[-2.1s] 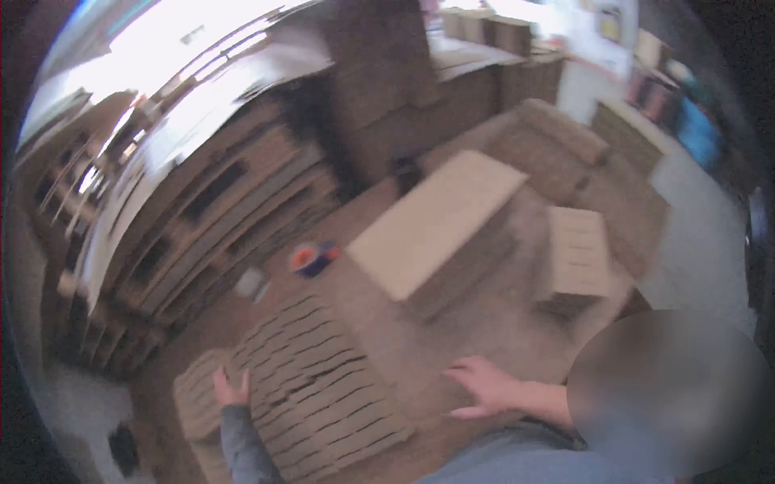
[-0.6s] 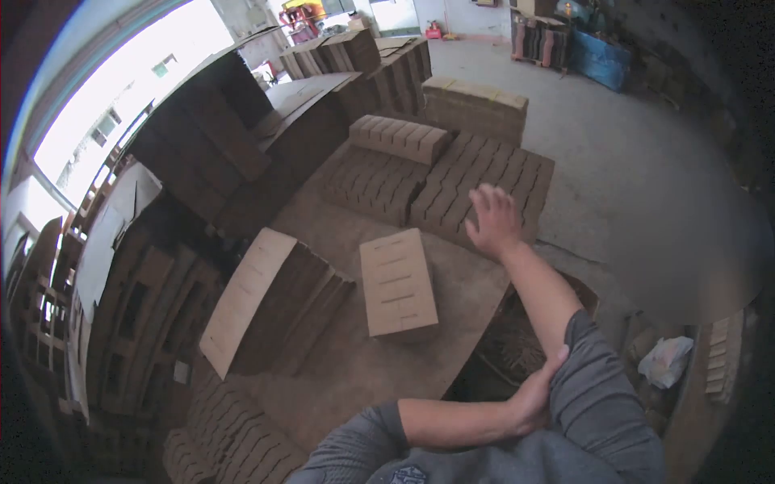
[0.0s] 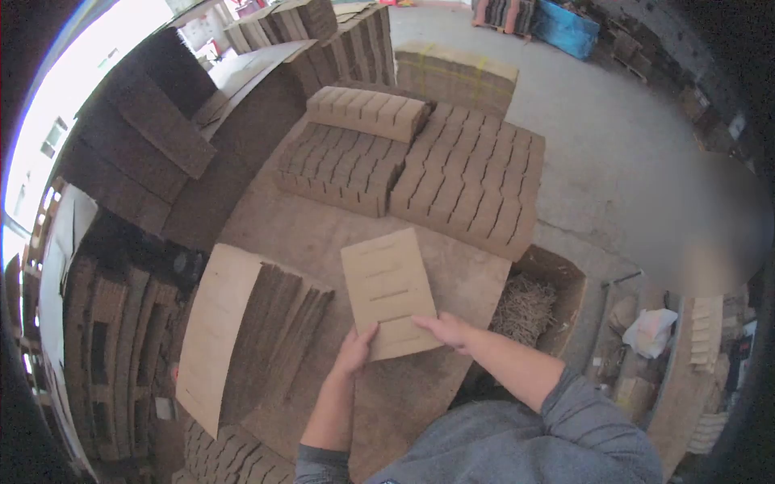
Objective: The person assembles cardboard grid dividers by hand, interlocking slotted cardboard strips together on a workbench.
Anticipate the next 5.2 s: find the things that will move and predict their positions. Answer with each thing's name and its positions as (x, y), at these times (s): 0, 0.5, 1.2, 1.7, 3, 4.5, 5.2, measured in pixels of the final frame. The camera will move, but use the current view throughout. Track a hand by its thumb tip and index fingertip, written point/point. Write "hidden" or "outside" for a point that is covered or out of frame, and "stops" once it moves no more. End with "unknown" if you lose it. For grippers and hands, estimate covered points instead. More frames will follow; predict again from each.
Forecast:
stack of slotted cardboard strips: (371, 298) (373, 291) (396, 408) (393, 393) (553, 350) (519, 311) (392, 341)
stack of slotted cardboard strips: (408, 290) (412, 286) (441, 395) (449, 382) (638, 345) (604, 307) (501, 310)
bunch of thin cardboard scraps: hidden hidden hidden hidden hidden (577, 323) (479, 346)
left hand: (376, 322)/(372, 316) (367, 311)/(367, 314) (387, 402)/(366, 386) (419, 422)/(364, 374) (600, 320)/(571, 289) (570, 331)/(546, 311) (432, 394)/(446, 342)
right hand: (413, 316)/(420, 316) (416, 306)/(432, 310) (435, 405)/(422, 381) (460, 412)/(458, 336) (648, 360)/(635, 324) (604, 321)/(596, 314) (502, 326)/(496, 308)

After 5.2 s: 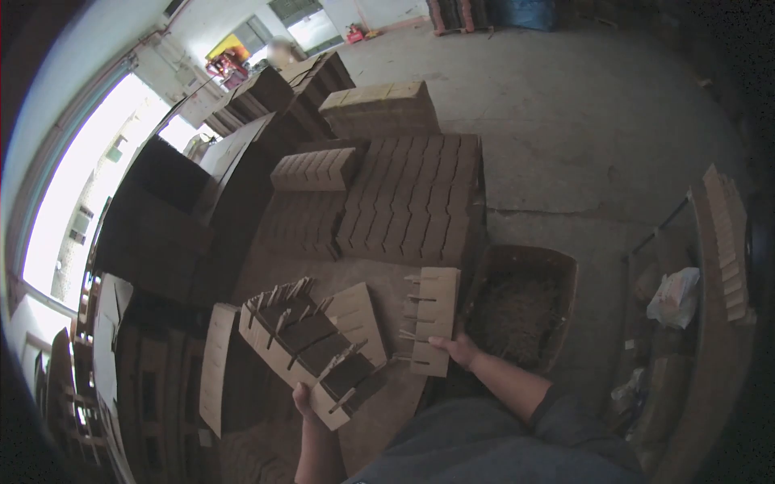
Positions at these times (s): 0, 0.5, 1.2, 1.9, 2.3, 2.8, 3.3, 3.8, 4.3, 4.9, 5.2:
stack of slotted cardboard strips: (305, 353) (336, 331) (407, 322) (416, 315) (414, 321) (411, 323) (434, 349) (445, 361) (444, 363) (447, 365) (449, 371)
stack of slotted cardboard strips: (434, 321) (428, 282) stops
bunch of thin cardboard scraps: (348, 353) (374, 335) (462, 330) (486, 335) (556, 294) (531, 311) hidden hidden hidden hidden hidden
left hand: (297, 386)/(314, 349) (328, 359)/(341, 325) (412, 352)/(443, 328) (428, 352)/(432, 328) (419, 346)/(444, 349) (412, 350)/(431, 339) (402, 338)/(439, 294) (420, 314)/(444, 296) (419, 315)/(440, 297) (424, 315)/(446, 300) (421, 327)/(456, 307)
right hand: (431, 335)/(436, 318) (424, 334)/(458, 308) (482, 337)/(481, 334) (480, 329)/(475, 335) (537, 296)/(537, 291) (539, 294)/(538, 293) (444, 396)/(470, 327) (478, 346)/(484, 321) (480, 322)/(496, 319) (482, 321)/(500, 322) (535, 286)/(534, 310)

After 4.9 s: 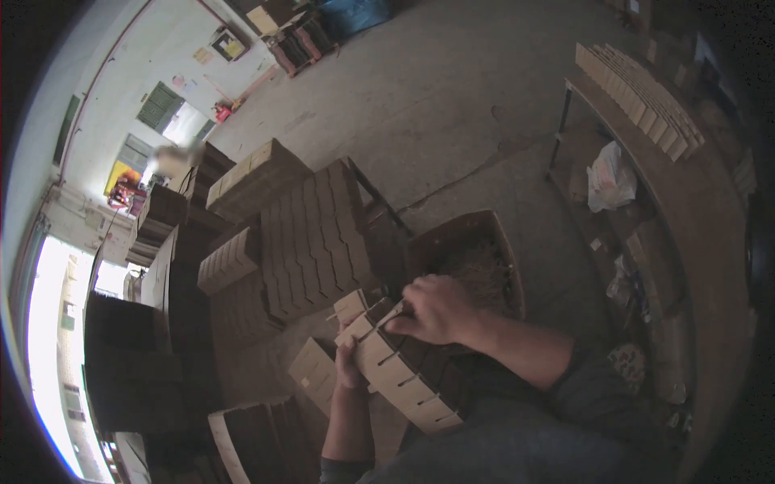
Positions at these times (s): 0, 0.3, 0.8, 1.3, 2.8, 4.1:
stack of slotted cardboard strips: (403, 369) (399, 374) (399, 370) (384, 345) outside outside
left hand: (350, 340)/(367, 317) (343, 352)/(368, 320) (352, 350)/(367, 324) (365, 370)/(366, 343) outside outside
right hand: (393, 321)/(424, 309) (436, 262)/(451, 281) (450, 265)/(465, 285) (443, 400)/(421, 342) outside (392, 474)/(369, 458)

